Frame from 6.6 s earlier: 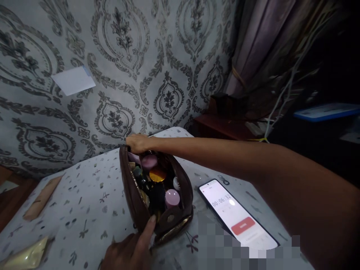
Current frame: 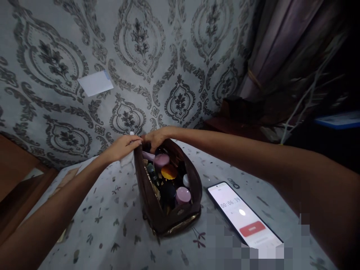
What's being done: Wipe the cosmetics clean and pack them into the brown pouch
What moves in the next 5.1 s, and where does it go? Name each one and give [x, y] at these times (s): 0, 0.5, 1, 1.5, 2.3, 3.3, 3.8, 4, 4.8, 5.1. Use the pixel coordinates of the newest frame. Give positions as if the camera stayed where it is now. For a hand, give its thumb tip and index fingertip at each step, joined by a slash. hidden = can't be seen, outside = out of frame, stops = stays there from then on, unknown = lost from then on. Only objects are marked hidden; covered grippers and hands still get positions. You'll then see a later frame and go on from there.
gold tube with white cap: [65, 231] [65, 231] [65, 231] [82, 236] [111, 246] [107, 263] [121, 236] [123, 233] [123, 226] [121, 213]
white wipe: [128, 155] [51, 205] hidden hidden [75, 246] [98, 239] [95, 242] [82, 242] [84, 243] [100, 263]
left hand: [140, 141]/[142, 144] [58, 181]/[67, 176] [50, 231]/[55, 220] [63, 228]/[60, 224] [76, 232]/[78, 256] [80, 234]/[84, 218] [88, 240]/[94, 223] [78, 240]/[88, 222] [62, 245]/[82, 221] outside/[115, 243]
right hand: [152, 154]/[145, 151] [146, 136]/[151, 138] outside/[102, 269] outside outside outside [102, 256]/[99, 260] [108, 249]/[95, 266] [110, 250]/[99, 259] [111, 242]/[107, 245]

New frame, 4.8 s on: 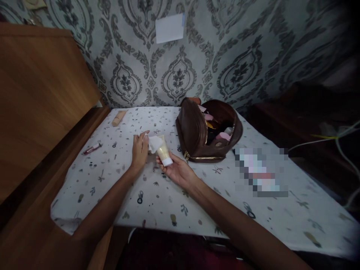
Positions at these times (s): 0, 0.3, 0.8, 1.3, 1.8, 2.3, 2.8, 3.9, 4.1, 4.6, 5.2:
gold tube with white cap: [163, 151] [164, 144] [155, 156] [158, 159] [155, 153] [156, 156] [156, 149] [160, 154] [161, 157] [164, 152] [158, 165]
white wipe: [153, 142] [168, 150] [145, 139] [157, 143] [137, 134] [153, 145] [171, 156] hidden hidden hidden [156, 144]
left hand: [146, 136]/[150, 133] [172, 157]/[176, 145] [146, 135]/[148, 134] [161, 146]/[165, 141] [142, 133]/[137, 127] [152, 140]/[152, 143] [173, 157]/[175, 152] [161, 148]/[162, 147] [162, 149]/[161, 153] [156, 146]/[156, 153] [155, 141]/[157, 145]
right hand: [166, 151]/[161, 152] [169, 147]/[167, 147] [161, 158]/[155, 160] [160, 163]/[155, 156] [158, 161]/[160, 154] [158, 163]/[159, 154] [164, 159]/[166, 154] [162, 159]/[166, 154] [163, 162]/[162, 156] [165, 155]/[169, 146] [155, 167]/[161, 159]

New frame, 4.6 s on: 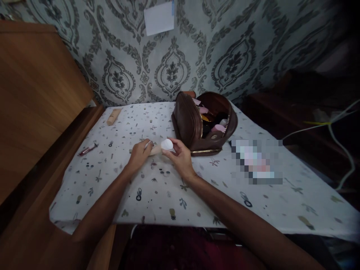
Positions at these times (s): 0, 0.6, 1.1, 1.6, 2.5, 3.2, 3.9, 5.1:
gold tube with white cap: [160, 148] [156, 161] [157, 167] [160, 161] [290, 65] [204, 81] hidden hidden
white wipe: hidden [151, 141] [144, 172] [149, 147] [197, 96] [196, 98] [189, 95] [182, 101]
left hand: [152, 142]/[153, 149] [149, 137]/[153, 141] [160, 147]/[165, 151] [143, 137]/[155, 138] [202, 93]/[202, 91] [204, 96]/[200, 99] [198, 93]/[192, 91] [188, 96]/[185, 94]
right hand: [161, 151]/[165, 142] [151, 164]/[157, 155] [152, 174]/[150, 166] [162, 151]/[161, 153] [311, 53]/[302, 56] [204, 82]/[204, 70] unknown

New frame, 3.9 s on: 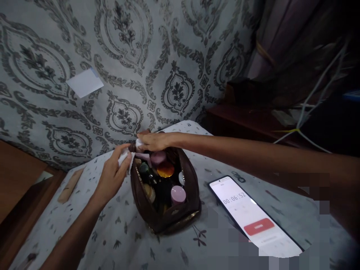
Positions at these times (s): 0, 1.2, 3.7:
white wipe: [124, 157] [126, 159] [40, 237]
left hand: [131, 154]/[131, 146] [127, 154]/[131, 147] [42, 235]/[48, 223]

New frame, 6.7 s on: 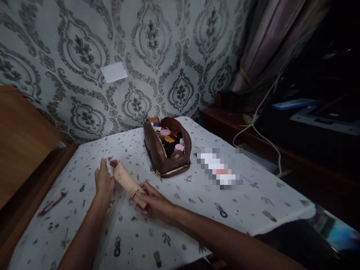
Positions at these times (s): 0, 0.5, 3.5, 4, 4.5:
peach cosmetic tube: [129, 184] [129, 183] [136, 176] [137, 163] [133, 171]
white wipe: [108, 165] [111, 169] hidden [132, 169] [119, 166]
right hand: [134, 193]/[138, 191] [135, 192]/[130, 192] [133, 189]/[131, 184] [135, 187]/[138, 168] [131, 195]/[132, 184]

